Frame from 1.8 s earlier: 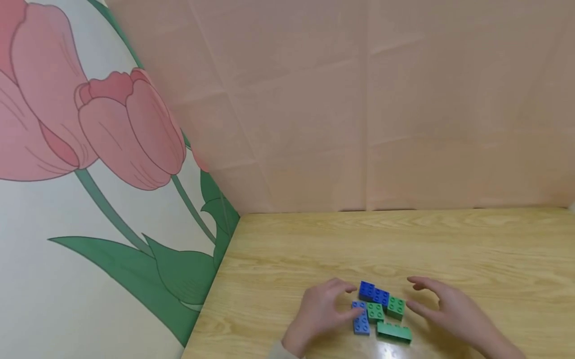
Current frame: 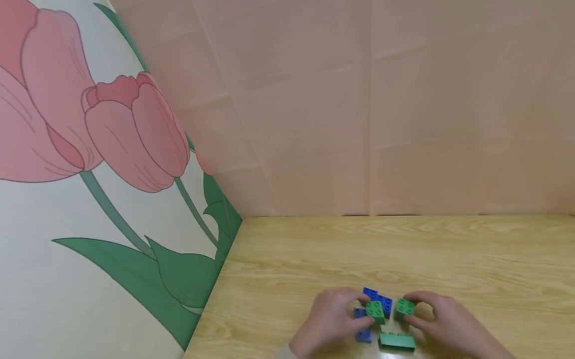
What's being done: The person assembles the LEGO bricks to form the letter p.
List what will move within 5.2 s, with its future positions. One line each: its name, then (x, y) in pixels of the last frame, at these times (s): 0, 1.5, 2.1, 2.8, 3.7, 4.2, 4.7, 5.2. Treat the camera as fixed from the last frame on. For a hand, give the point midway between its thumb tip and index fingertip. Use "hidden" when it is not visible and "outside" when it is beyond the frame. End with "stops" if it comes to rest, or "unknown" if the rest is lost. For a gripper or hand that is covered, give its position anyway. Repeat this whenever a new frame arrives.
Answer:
green square brick: (376, 312) (372, 272) (372, 272) (373, 275) (375, 278) (373, 283) (373, 287) (372, 288)
green square brick: (404, 310) (417, 290) (405, 276) (381, 264) (374, 266) (372, 270) (372, 273) (372, 275)
left hand: (385, 312) (381, 271) (382, 272) (384, 272) (384, 273) (383, 277) (383, 282) (382, 283)
right hand: (413, 310) (425, 289) (415, 274) (392, 264) (385, 263) (381, 268) (381, 272) (389, 275)

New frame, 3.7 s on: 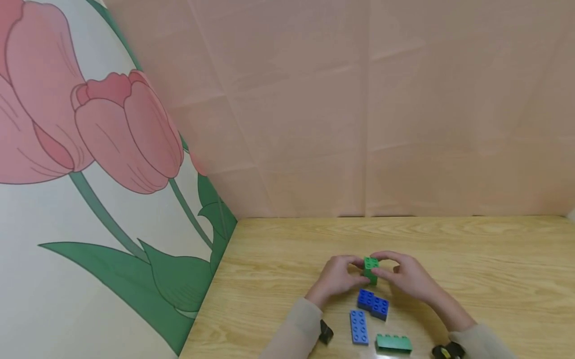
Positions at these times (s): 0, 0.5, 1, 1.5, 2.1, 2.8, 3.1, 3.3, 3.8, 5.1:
green square brick: (372, 278) (370, 283) (371, 287) (370, 288) (370, 288) (370, 288) (371, 289) (370, 288) (371, 289) (369, 294)
green square brick: (371, 266) (369, 270) (367, 275) (367, 277) stops
long green brick: (394, 343) (394, 343) (394, 343) (394, 343) (394, 343) (394, 343) (390, 354) (390, 354) (392, 352) (393, 343)
right hand: (382, 263) (379, 268) (379, 272) (387, 275) (399, 297) (407, 339) (408, 353) (407, 356) (407, 358) (410, 350)

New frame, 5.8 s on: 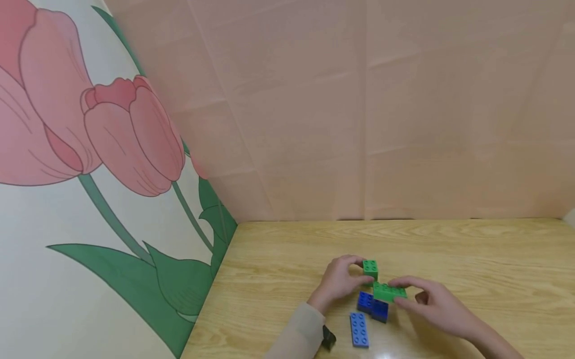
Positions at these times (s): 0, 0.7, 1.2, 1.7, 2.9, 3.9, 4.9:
long green brick: (389, 293) (385, 268) (383, 261) stops
right hand: (404, 292) (400, 270) (397, 262) (394, 259) (391, 267) (393, 266) (401, 281)

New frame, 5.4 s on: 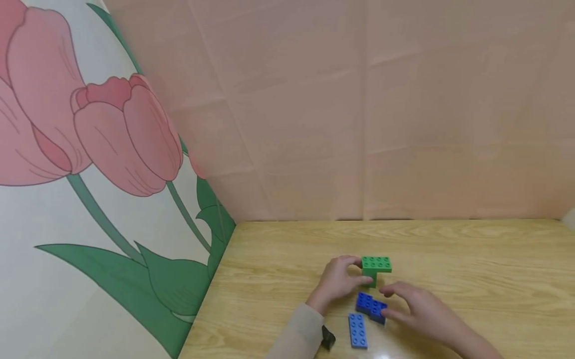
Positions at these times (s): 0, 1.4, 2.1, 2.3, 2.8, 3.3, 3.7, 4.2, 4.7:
dark blue square brick: (378, 311) (380, 301) (378, 281) (376, 276) (375, 263) (372, 259) stops
right hand: (390, 302) (389, 302) (388, 283) (387, 277) (387, 263) (383, 257) (382, 254) (379, 256) (379, 257)

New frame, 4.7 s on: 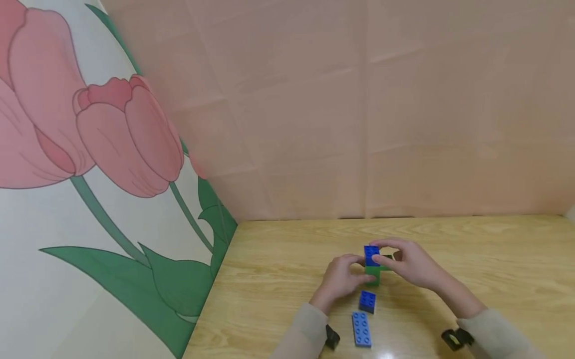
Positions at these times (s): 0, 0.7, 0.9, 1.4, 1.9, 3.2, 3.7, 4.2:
dark blue square brick: (367, 301) (367, 301) (367, 301) (367, 301) (367, 301) (366, 305) (368, 301) (378, 295)
right hand: (383, 253) (386, 253) (390, 254) (394, 265) (392, 284) (377, 306) (378, 300) (389, 294)

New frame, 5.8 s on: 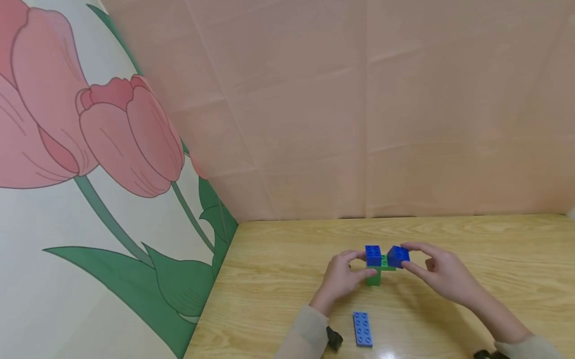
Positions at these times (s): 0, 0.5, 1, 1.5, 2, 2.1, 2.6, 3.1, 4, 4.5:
right hand: (412, 256) (412, 252) (409, 256) (406, 257) (403, 253) (404, 253) (405, 250) (415, 253) (383, 311) (369, 318)

